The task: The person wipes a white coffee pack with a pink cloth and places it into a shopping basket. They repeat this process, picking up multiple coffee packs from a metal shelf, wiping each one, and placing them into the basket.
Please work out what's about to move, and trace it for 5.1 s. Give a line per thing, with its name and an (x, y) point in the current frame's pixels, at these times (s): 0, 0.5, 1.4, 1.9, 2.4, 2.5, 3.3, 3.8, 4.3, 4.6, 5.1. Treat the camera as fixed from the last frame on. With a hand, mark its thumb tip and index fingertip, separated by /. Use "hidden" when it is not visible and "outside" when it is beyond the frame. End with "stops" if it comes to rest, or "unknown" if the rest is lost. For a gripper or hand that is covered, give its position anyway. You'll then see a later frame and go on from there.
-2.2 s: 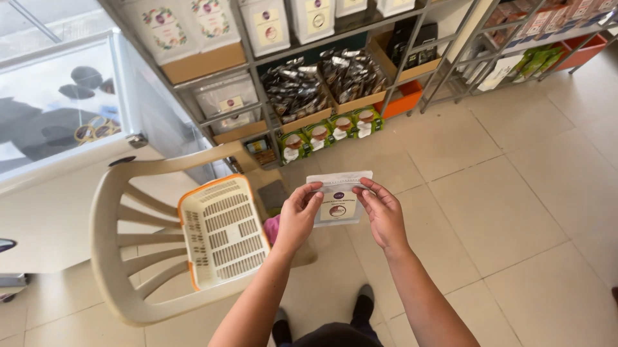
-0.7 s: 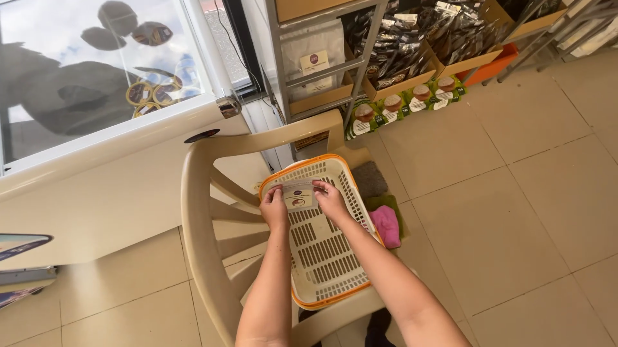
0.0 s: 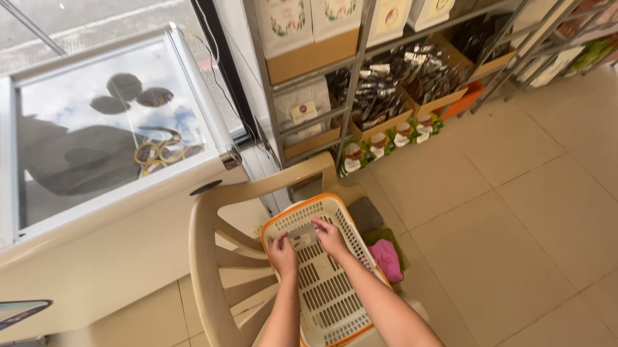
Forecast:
left hand: (284, 237)/(285, 233) (365, 221)/(366, 216) (610, 166)/(603, 157) (606, 89)/(603, 85) (593, 36)/(588, 33) (591, 19)/(584, 16) outside outside outside outside outside
right hand: (316, 232)/(312, 219) (376, 216)/(368, 208) outside/(611, 186) outside (613, 55)/(597, 54) (608, 36)/(593, 36) outside outside outside outside outside

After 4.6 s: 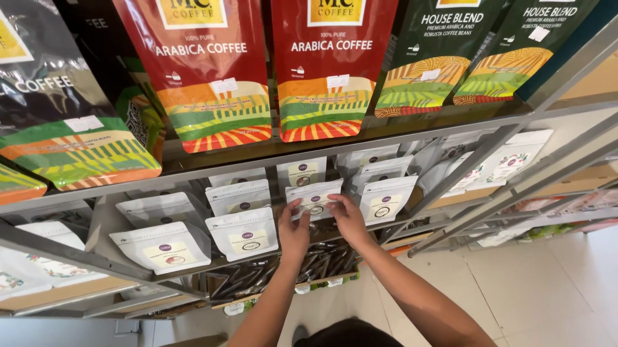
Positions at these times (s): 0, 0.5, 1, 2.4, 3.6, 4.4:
white coffee pack with black circle label: (315, 200) (339, 227) (392, 322) outside outside outside
left hand: (307, 212)/(300, 202) (332, 249)/(327, 233) outside outside outside outside
right hand: (332, 207)/(329, 198) (360, 242)/(356, 232) outside outside outside outside

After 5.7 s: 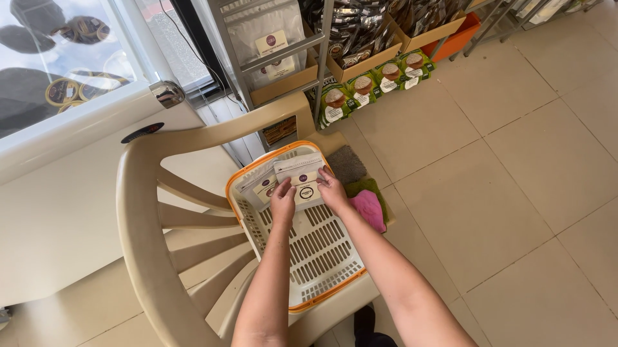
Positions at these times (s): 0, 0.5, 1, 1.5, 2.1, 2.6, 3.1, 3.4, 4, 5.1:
white coffee pack with black circle label: (302, 182) (303, 201) (306, 197) stops
left hand: (294, 186)/(290, 178) (299, 205)/(294, 196) (471, 212)/(469, 199) outside outside outside outside outside outside outside
right hand: (319, 185)/(318, 169) (330, 206)/(325, 193) (482, 216)/(467, 202) outside outside outside outside outside outside outside

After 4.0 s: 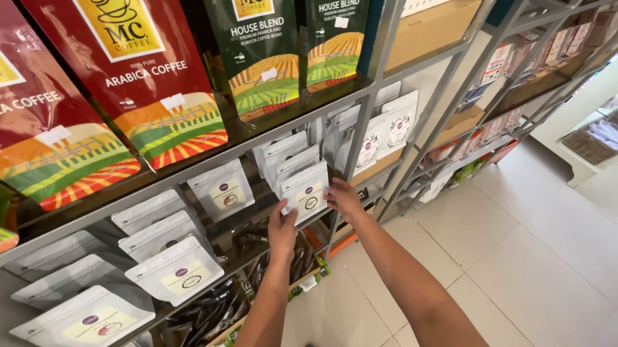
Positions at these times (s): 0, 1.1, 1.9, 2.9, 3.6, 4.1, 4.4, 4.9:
white coffee pack with black circle label: (307, 193) (380, 283) outside outside outside outside outside outside
left hand: (294, 211)/(287, 201) (363, 313)/(359, 296) outside outside outside outside outside outside
right hand: (329, 189)/(331, 181) (410, 272)/(406, 269) outside outside outside outside outside outside

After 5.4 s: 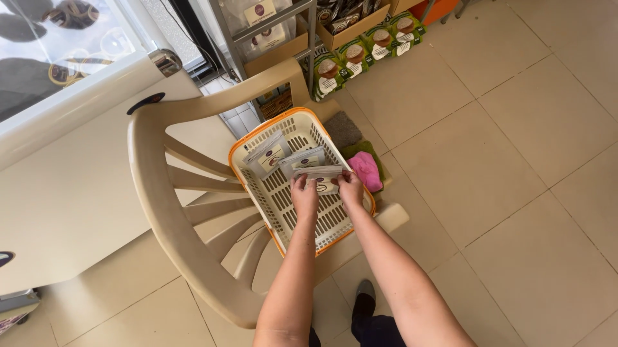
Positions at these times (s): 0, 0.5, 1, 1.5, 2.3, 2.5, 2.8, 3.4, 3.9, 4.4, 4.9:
white coffee pack with black circle label: (322, 180) (321, 193) stops
left hand: (313, 179)/(307, 175) (317, 198)/(316, 188) (467, 217)/(468, 206) (616, 152)/(605, 138) outside outside outside outside outside outside outside
right hand: (340, 174)/(338, 172) (355, 186)/(352, 182) (485, 223)/(474, 214) outside/(616, 158) outside outside outside outside outside outside outside

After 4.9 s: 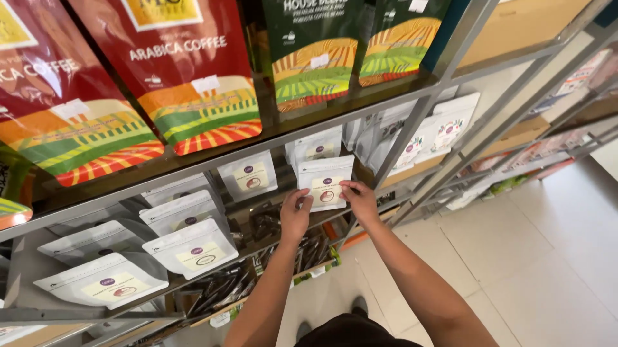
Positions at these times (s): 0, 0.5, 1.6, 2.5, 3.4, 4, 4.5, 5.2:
white coffee pack with red circle label: (325, 184) (339, 216) outside outside outside outside outside outside
left hand: (310, 197)/(307, 191) (316, 229)/(315, 220) outside outside outside outside outside outside
right hand: (344, 187)/(340, 184) (359, 222)/(355, 218) outside outside outside outside outside outside

